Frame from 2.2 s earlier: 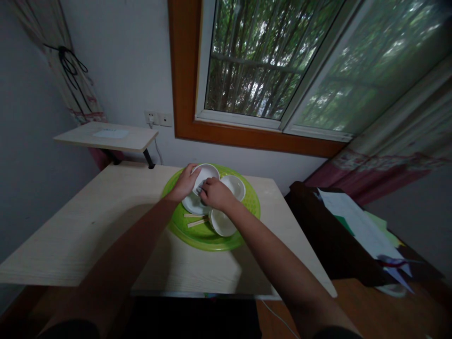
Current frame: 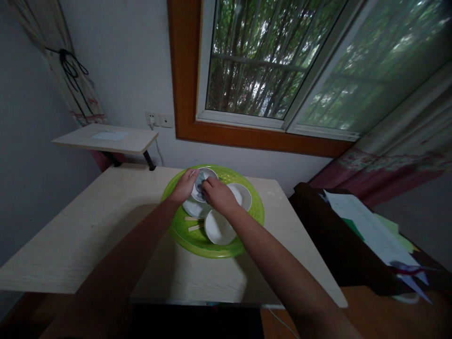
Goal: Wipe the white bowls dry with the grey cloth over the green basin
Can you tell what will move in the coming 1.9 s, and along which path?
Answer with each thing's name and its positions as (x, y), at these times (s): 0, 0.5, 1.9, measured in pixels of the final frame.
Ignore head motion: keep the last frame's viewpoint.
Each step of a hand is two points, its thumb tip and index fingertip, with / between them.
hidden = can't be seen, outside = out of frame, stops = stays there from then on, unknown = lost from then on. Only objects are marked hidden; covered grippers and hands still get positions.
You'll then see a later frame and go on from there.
right hand: (204, 191)/(203, 188) (197, 196)/(193, 184) (199, 208)/(190, 189)

